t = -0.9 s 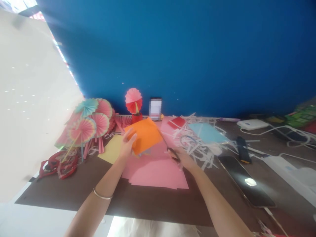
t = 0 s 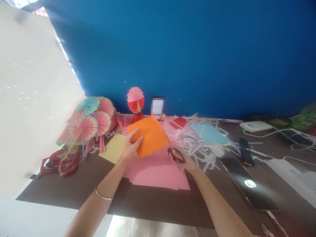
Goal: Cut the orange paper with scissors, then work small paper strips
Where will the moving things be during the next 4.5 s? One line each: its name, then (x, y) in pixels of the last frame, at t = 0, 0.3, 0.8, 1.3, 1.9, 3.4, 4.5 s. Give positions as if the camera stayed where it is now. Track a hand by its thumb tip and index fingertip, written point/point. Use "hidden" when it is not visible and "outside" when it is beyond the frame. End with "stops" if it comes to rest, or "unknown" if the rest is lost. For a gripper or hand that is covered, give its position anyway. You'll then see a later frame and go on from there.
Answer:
orange paper sheet: (148, 136) (148, 136) (147, 137) (148, 137) (149, 138) (151, 140) (153, 142)
left hand: (142, 137)/(138, 129) (142, 137)/(137, 129) (141, 137)/(137, 129) (142, 138)/(138, 130) (143, 139)/(139, 130) (146, 141)/(142, 132) (148, 143)/(145, 134)

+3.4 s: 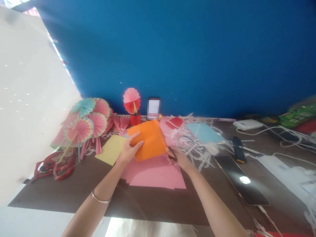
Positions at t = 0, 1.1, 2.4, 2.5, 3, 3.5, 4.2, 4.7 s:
orange paper sheet: (147, 140) (149, 142) (152, 145) stops
left hand: (142, 142)/(139, 133) (144, 143)/(141, 134) (146, 146)/(145, 137) stops
right hand: (165, 148)/(170, 159) (165, 147)/(169, 158) (166, 146)/(169, 156) (166, 146)/(169, 156) (164, 148)/(167, 154) stops

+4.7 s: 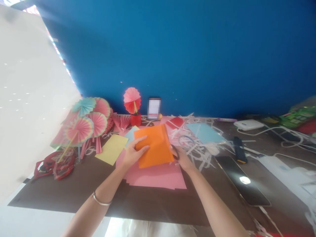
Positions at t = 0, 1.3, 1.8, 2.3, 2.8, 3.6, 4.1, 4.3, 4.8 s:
orange paper sheet: (154, 146) (152, 146) (133, 133) (138, 135) (140, 136) stops
black-handled scissors: (174, 151) (171, 150) (177, 142) (168, 151) stops
left hand: (147, 146)/(146, 137) (146, 145)/(144, 136) (130, 133)/(124, 128) (134, 135)/(128, 129) (136, 137)/(131, 130) stops
right hand: (166, 147)/(166, 153) (167, 145)/(169, 155) (173, 140)/(175, 152) (166, 150)/(172, 163) (165, 149)/(171, 162) stops

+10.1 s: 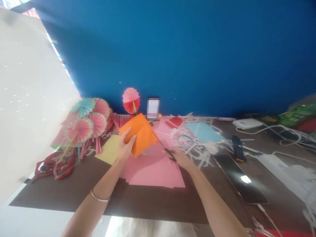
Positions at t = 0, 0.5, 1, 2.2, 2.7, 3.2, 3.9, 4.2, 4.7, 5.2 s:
orange paper sheet: (138, 134) (139, 134) (142, 136) (143, 138) (144, 138) (145, 140) (146, 140) (146, 141) (147, 142) (149, 143)
left hand: (135, 136)/(129, 128) (135, 136)/(130, 129) (136, 137)/(131, 129) (138, 138)/(134, 131) (139, 139)/(135, 131) (140, 140)/(136, 132) (142, 142)/(138, 133) (142, 142)/(138, 133) (143, 142)/(139, 133) (144, 143)/(141, 135)

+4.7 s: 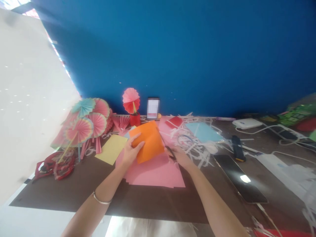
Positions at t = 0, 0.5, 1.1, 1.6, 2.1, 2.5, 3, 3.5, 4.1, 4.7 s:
orange paper sheet: (147, 142) (149, 143) (150, 145) (150, 146) (152, 146) (119, 131) (118, 132) (116, 134) stops
black-handled scissors: (167, 149) (168, 149) (169, 149) (169, 148) (172, 145) (179, 141) (170, 144) stops
light blue paper square: (127, 136) (127, 136) (127, 136) (127, 136) (127, 136) (127, 136) (127, 136) (141, 137) stops
left hand: (143, 142)/(139, 133) (144, 143)/(141, 135) (146, 144)/(143, 136) (146, 146)/(145, 137) (147, 146)/(145, 137) (123, 134)/(112, 127) (124, 136)/(119, 125) (146, 151)/(149, 148) (144, 144)/(148, 142) (146, 148)/(151, 144)
right hand: (164, 147)/(171, 156) (164, 147)/(171, 156) (165, 146)/(171, 156) (165, 146)/(171, 155) (169, 143)/(170, 153) (173, 140)/(176, 147) (175, 143)/(171, 141) (179, 145)/(173, 142) (184, 145)/(179, 145) (195, 135)/(190, 137)

